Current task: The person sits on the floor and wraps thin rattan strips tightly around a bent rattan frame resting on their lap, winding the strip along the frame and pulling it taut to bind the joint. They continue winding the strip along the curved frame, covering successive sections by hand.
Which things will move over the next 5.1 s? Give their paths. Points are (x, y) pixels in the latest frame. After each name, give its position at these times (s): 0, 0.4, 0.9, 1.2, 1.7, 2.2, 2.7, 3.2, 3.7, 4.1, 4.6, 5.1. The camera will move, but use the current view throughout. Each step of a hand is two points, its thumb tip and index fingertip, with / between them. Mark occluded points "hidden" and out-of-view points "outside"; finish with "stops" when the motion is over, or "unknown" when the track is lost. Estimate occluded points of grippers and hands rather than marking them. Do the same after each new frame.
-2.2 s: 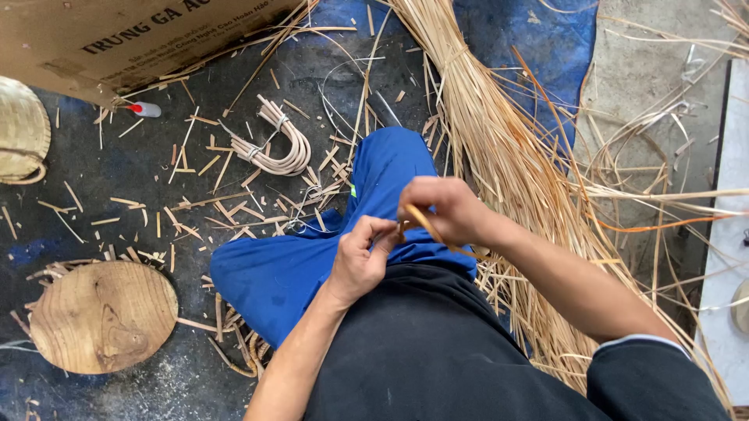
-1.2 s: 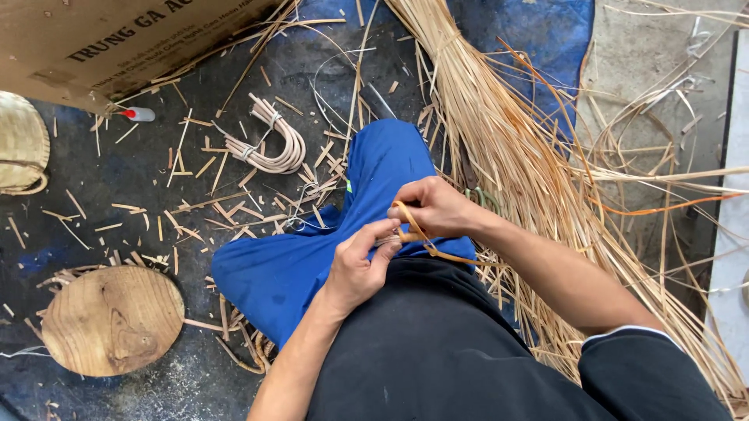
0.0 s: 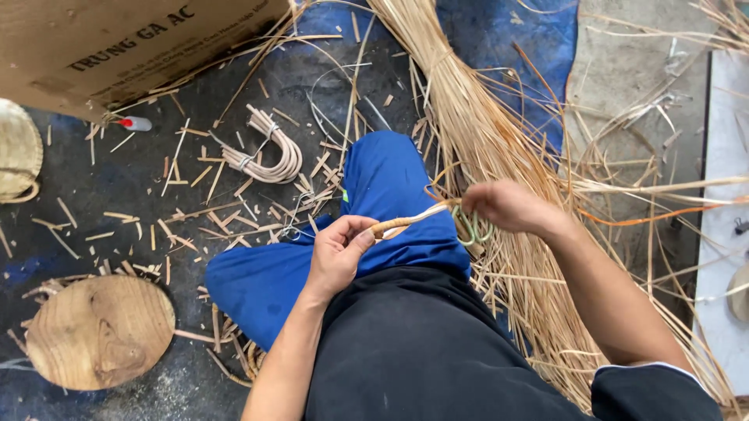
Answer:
U-shaped bent rattan frame: (386, 226) (383, 223) (386, 216) (391, 221) (390, 216) (398, 225) (389, 220) (388, 221) (392, 245) (398, 239) (404, 227) (402, 239)
thin orange rattan strip: (451, 201) (443, 198) (435, 286) (437, 298) (427, 297) (430, 295) (427, 294) (429, 299) (429, 272) (441, 228) (429, 313) (460, 211)
left hand: (371, 233)/(377, 225) (370, 229)/(375, 223) (378, 222)/(382, 216) (384, 224)/(387, 220) (381, 222)/(384, 212) (390, 233)/(395, 220) (380, 227)/(384, 218) (378, 226)/(383, 217) (399, 250)/(398, 245) (393, 244)/(387, 239) (395, 235)/(397, 224) (396, 238)/(396, 228)
right hand: (477, 203)/(468, 206) (466, 193)/(442, 191) (446, 244)/(431, 226) (406, 251)/(393, 236) (406, 250)/(393, 236) (398, 231)/(400, 218) (403, 233)/(403, 224) (395, 252)/(381, 241) (395, 236)/(396, 226) (392, 218)/(401, 222) (401, 259)/(400, 247) (397, 210)/(402, 209)

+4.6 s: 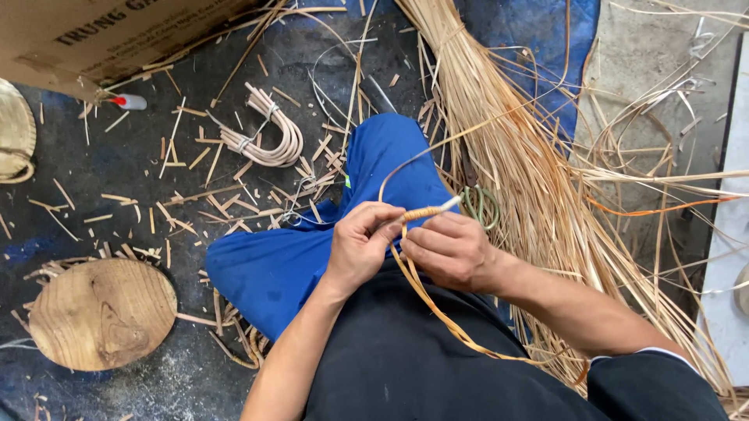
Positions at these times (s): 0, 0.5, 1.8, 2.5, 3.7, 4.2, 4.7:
U-shaped bent rattan frame: (408, 216) (406, 228) (403, 222) (392, 213) (377, 206) (402, 206) (411, 258)
thin orange rattan strip: (433, 306) (466, 200) (391, 160) (378, 167) (425, 206) (463, 180) (441, 212)
left hand: (398, 224)/(401, 212) (400, 227)/(401, 217) (395, 229)/(394, 221) (389, 214)/(396, 198) (368, 214)/(369, 205) (392, 222)/(393, 215) (399, 279)/(409, 258)
right hand: (405, 250)/(404, 238) (401, 198)/(406, 197) (396, 192)/(399, 201) (400, 204)/(397, 196) (448, 206)/(440, 182) (396, 217)/(398, 220) (409, 285)/(417, 279)

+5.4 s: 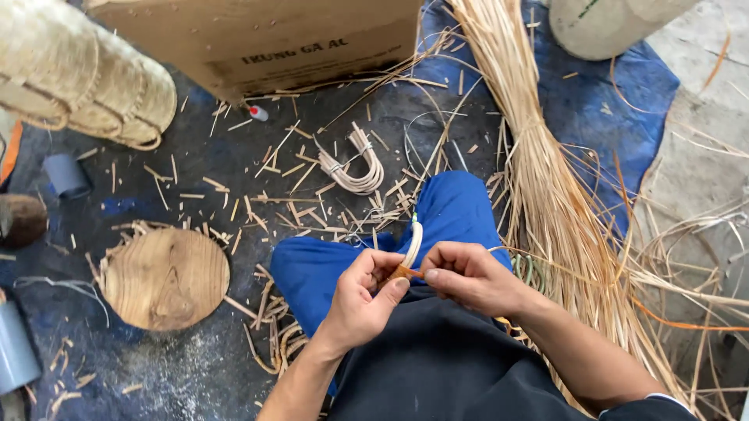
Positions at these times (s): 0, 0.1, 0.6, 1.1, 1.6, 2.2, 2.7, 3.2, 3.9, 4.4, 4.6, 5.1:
U-shaped bent rattan frame: (405, 267) (404, 263) (406, 250) (415, 247) (416, 246) (425, 251) (426, 240) (393, 217) (407, 238) (413, 218) (415, 221) (403, 226)
thin orange rattan strip: (415, 274) (416, 271) (492, 244) (562, 227) (500, 239) (412, 236) (430, 255) (392, 240) (400, 228) (410, 242) (411, 246) (384, 235)
left hand: (405, 279)/(405, 262) (403, 276)/(404, 260) (400, 263)/(405, 250) (401, 253)/(407, 248) (405, 258)/(403, 244) (415, 257)/(413, 252) (415, 251)/(419, 239) (368, 230)/(373, 220) (392, 249)/(392, 242) (385, 236)/(391, 223) (390, 236)/(397, 223) (374, 240)/(380, 228)
right hand: (427, 274)/(427, 282) (426, 273)/(410, 273) (422, 267)/(409, 258) (416, 230)/(423, 227) (431, 259)/(439, 274) (407, 221)/(412, 216) (438, 268)/(433, 275) (404, 255)/(400, 255) (418, 225)/(407, 216) (422, 264)/(411, 271) (421, 267)/(412, 270) (404, 238)/(397, 235)

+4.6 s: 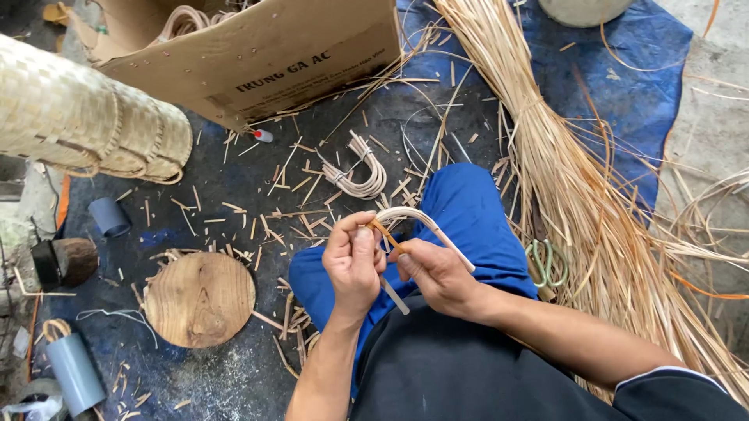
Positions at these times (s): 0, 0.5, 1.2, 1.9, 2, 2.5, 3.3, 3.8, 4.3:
U-shaped bent rattan frame: (389, 214) (376, 219) (373, 228) (384, 228) (383, 230) (374, 240) (380, 238) (370, 234) (379, 234)
thin orange rattan strip: (390, 239) (364, 232) (372, 223) (389, 245) (386, 245) (368, 249) (375, 241) (388, 239) (389, 251)
left hand: (366, 231)/(371, 218) (351, 236)/(355, 224) (371, 235)/(369, 224) (368, 238)/(374, 230) (368, 243)/(371, 233) (359, 252)/(359, 244) (374, 244)/(376, 232) (372, 243)/(362, 230) (369, 244)/(369, 235)
right hand: (400, 258)/(393, 262) (384, 232)/(375, 230) (391, 230)/(394, 221) (397, 257)/(389, 255) (399, 255)/(389, 258) (379, 254)/(375, 245) (407, 267)/(394, 253) (397, 249)/(382, 248) (397, 260)/(395, 268)

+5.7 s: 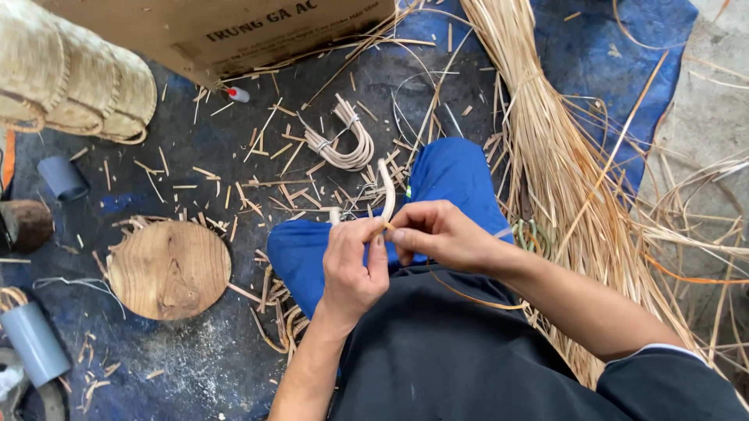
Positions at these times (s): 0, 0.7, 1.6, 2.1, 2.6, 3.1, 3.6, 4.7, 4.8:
U-shaped bent rattan frame: (385, 218) (386, 228) (373, 217) (381, 226) (384, 239) (386, 232) (381, 231) (366, 232) (367, 231)
thin orange rattan strip: (451, 288) (459, 284) (386, 231) (460, 210) (388, 227) (396, 238) (390, 239) (373, 249) (375, 249)
left hand: (377, 234)/(378, 221) (366, 238)/(375, 226) (367, 232)/(364, 219) (374, 243)/(375, 227) (364, 247)/(369, 235) (386, 249)/(383, 242) (373, 248)/(372, 234) (351, 236)/(359, 229) (350, 234)/(357, 229)
right hand: (396, 237)/(391, 244) (394, 229)/(392, 229) (389, 258)/(381, 248) (386, 245)/(384, 242) (397, 224)/(393, 213) (418, 238)/(413, 234) (394, 250)/(387, 259) (386, 263)/(392, 277) (387, 257)/(392, 274)

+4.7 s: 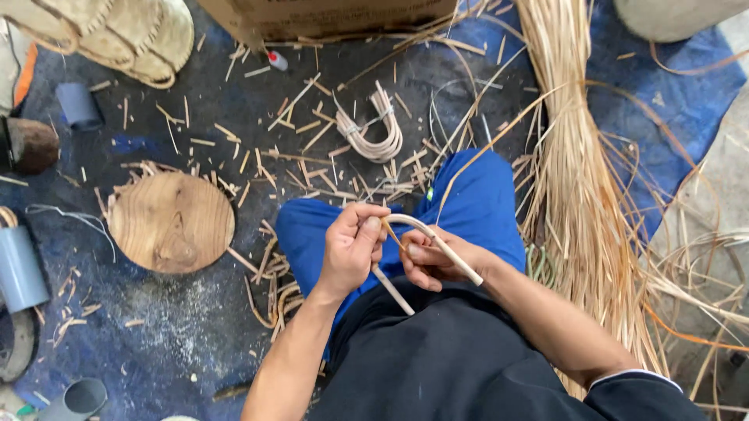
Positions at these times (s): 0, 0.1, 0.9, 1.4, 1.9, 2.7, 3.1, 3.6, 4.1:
U-shaped bent rattan frame: (392, 219) (392, 218) (385, 226) (385, 229) (385, 228) (387, 236) (378, 235) (394, 221) (395, 212)
thin orange rattan strip: (394, 237) (396, 238) (389, 246) (378, 215) (388, 254) (384, 259) (368, 210) (400, 242) (396, 229)
left hand: (376, 220)/(384, 215) (375, 219)/(381, 214) (368, 233)/(375, 226) (370, 233)/(373, 230) (369, 233)/(374, 228) (368, 237)/(378, 233) (361, 237)/(365, 232) (383, 239)/(385, 219) (384, 225)/(383, 209)
right hand: (406, 253)/(409, 269) (408, 248)/(409, 266) (399, 271)/(395, 273) (382, 203)/(379, 200) (397, 277)/(386, 286) (401, 284)/(404, 295) (389, 195)/(373, 193) (409, 262)/(414, 252) (408, 231)/(402, 240)

